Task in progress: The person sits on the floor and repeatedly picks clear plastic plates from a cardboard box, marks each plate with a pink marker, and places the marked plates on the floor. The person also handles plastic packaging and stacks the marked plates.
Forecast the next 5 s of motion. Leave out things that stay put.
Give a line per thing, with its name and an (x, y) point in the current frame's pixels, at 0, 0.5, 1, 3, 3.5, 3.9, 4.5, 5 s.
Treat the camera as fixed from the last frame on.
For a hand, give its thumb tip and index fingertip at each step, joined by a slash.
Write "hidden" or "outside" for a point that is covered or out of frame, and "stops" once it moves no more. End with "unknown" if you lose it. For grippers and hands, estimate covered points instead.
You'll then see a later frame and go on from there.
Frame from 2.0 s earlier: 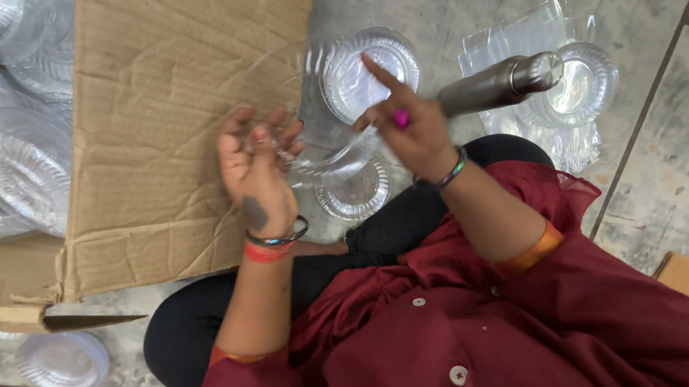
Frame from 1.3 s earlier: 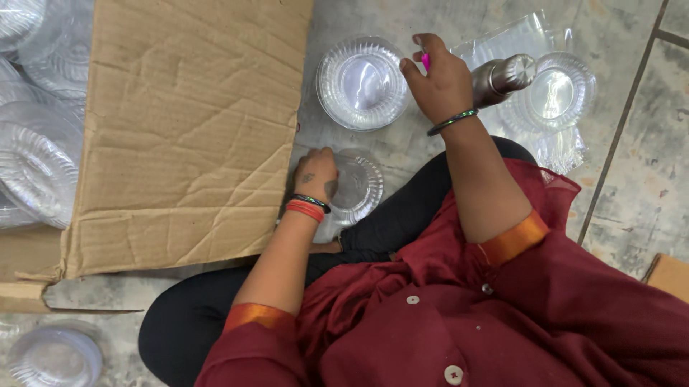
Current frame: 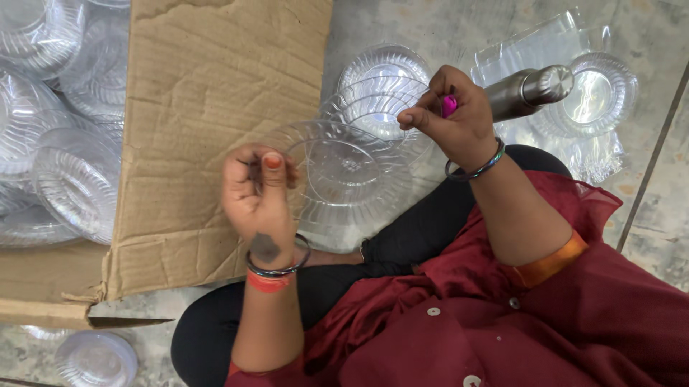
pink marker pen: (447, 105) (424, 115) (386, 116) (374, 116) (359, 80) (387, 127) (427, 152) (404, 153)
clear plastic plate: (334, 177) (368, 148) (330, 122) (317, 95) (303, 91) (312, 158) (335, 182) (339, 184)
clear plastic plate: (377, 124) (370, 142) (331, 128) (333, 97) (325, 98) (331, 172) (337, 179) (338, 184)
left hand: (272, 155)/(268, 153) (316, 134)/(292, 125) (90, 92)/(77, 66) (59, 137)/(58, 125) outside (224, 165)/(220, 138) (266, 192)/(252, 172) (276, 183)/(261, 170)
right hand: (406, 115)/(429, 105) (404, 113)/(394, 108) (354, 107)/(346, 98) (348, 57)/(342, 61) (336, 66)/(337, 66) (377, 126)/(348, 117) (422, 157)/(376, 132) (372, 156)/(357, 136)

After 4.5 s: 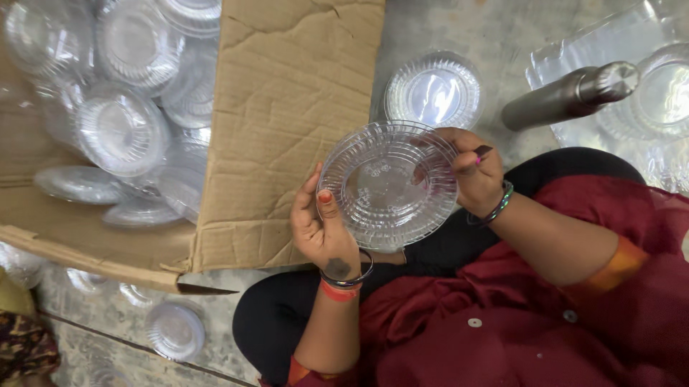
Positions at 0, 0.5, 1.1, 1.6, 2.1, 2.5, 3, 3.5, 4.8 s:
pink marker pen: (479, 159) (455, 160) (506, 53) (509, 90) (498, 114) (484, 134) (475, 132) (465, 131) (465, 131)
thick stack of clear plastic plates: (433, 95) (433, 95) (445, 82) (447, 84) (436, 100) (438, 102) (411, 149) (382, 151) (404, 184)
left hand: (326, 194)/(316, 176) (335, 187)/(321, 174) (402, 131)/(373, 116) (442, 106)/(396, 80) (428, 100)/(402, 80) (435, 143)/(403, 108) (409, 186)/(391, 151) (387, 181)/(366, 150) (428, 204)/(377, 159)
right hand: (473, 164)/(428, 140) (423, 163)/(409, 144) (473, 54)/(491, 37) (458, 58)/(490, 32) (445, 90)/(458, 86) (437, 126)/(442, 116) (408, 153)/(414, 133) (390, 122)/(414, 100) (426, 201)/(406, 184)

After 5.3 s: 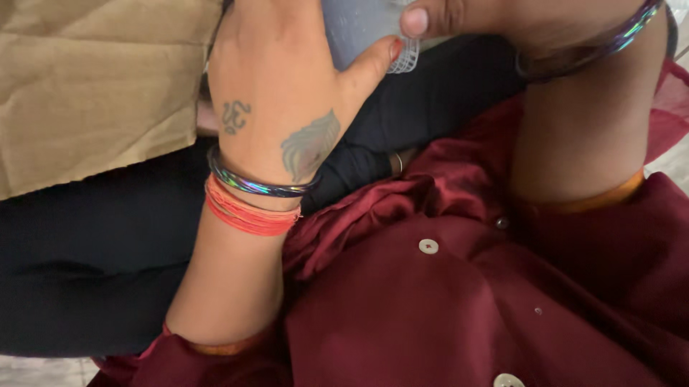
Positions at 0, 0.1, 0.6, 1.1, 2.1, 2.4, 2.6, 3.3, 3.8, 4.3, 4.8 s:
thick stack of clear plastic plates: (368, 30) (365, 29) (361, 9) (361, 11) (365, 13) (359, 16) (354, 15) (360, 16) (358, 20) (364, 20) (363, 18)
left hand: (384, 46)/outside (384, 47)/outside (384, 46)/outside (392, 52)/outside (385, 48)/outside (389, 47)/outside (392, 52)/outside (404, 53)/outside (396, 48)/outside (391, 51)/outside (399, 58)/outside

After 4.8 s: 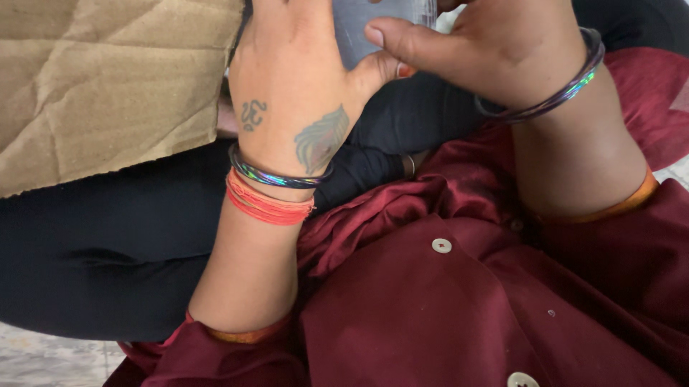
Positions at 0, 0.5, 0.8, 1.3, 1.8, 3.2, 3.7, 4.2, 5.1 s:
thick stack of clear plastic plates: (377, 24) (374, 24) outside outside outside outside outside outside outside
left hand: (412, 61)/outside (409, 60)/outside (398, 47)/outside outside outside outside unknown

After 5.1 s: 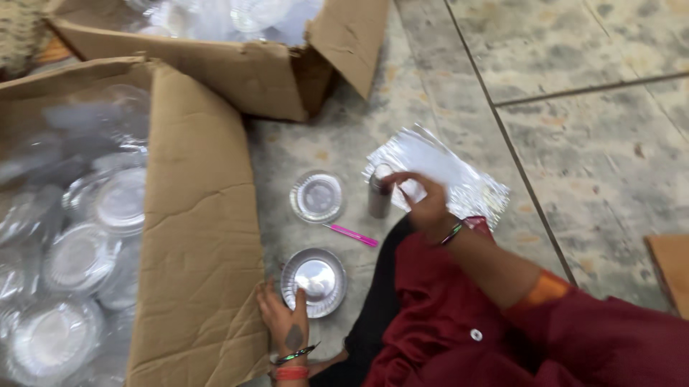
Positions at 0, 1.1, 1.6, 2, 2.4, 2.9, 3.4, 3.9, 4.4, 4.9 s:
thin stack of clear plastic plates: (318, 197) (318, 197) (318, 197) (318, 197) (318, 197) (318, 197) (318, 197) (299, 178) (478, 118) (451, 189)
clear plastic bag: hidden (376, 277) (369, 263) (324, 327) outside (158, 370) (245, 355) (251, 330) (249, 338) (261, 344)
clear plastic bag: hidden (377, 277) (370, 264) (336, 327) (302, 179) (304, 343) stops
left hand: (303, 290)/(269, 277) (361, 289)/(349, 255) (304, 286)/(307, 265) (300, 302)/(294, 319) (205, 386)/outside outside outside (201, 367)/(198, 366) (200, 379)/(203, 377) (230, 357)/(222, 357)
right hand: (398, 185)/(394, 183) (434, 238)/(425, 241) (427, 199)/(419, 194) (363, 302)/(347, 298) (317, 272)/(305, 264) (321, 382)/(323, 367) (326, 197)/(345, 195) (318, 182)/(329, 172) (488, 151)/(499, 137) (456, 185)/(483, 170)

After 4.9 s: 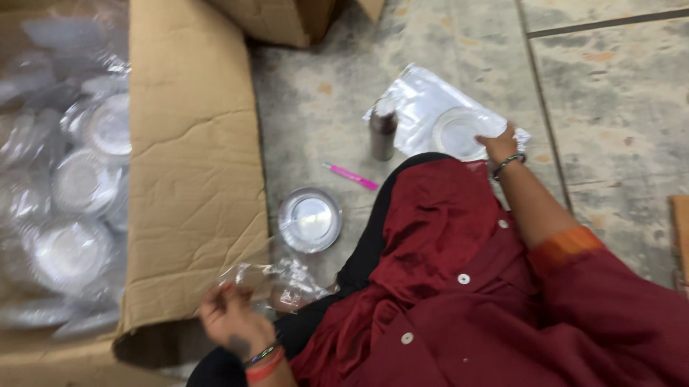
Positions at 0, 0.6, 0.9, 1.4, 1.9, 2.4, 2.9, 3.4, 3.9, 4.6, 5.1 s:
clear plastic bag: (258, 274) (245, 231) (284, 214) (301, 212) (310, 206) (289, 214) (324, 202) (309, 192) (322, 198) (352, 249) (301, 187)
left hand: (229, 283)/(222, 283) (234, 221)/(223, 239) (293, 221)/(275, 223) (276, 222)/(274, 213) (298, 222)/(293, 206) (264, 218)/(262, 212) (328, 226)/(327, 208) (300, 217)/(294, 196) (328, 227)/(330, 203) (299, 219)/(298, 212) (289, 202)/(288, 202)
right hand: (472, 130)/(504, 114) (318, 173)/(313, 167) (312, 218)/(310, 214) (317, 222)/(314, 224) (317, 230)/(302, 224) (324, 245)/(310, 241) (324, 213)/(310, 178) (319, 215)/(297, 206) (316, 196)/(309, 194) (328, 212)/(312, 212) (320, 215)/(303, 212)

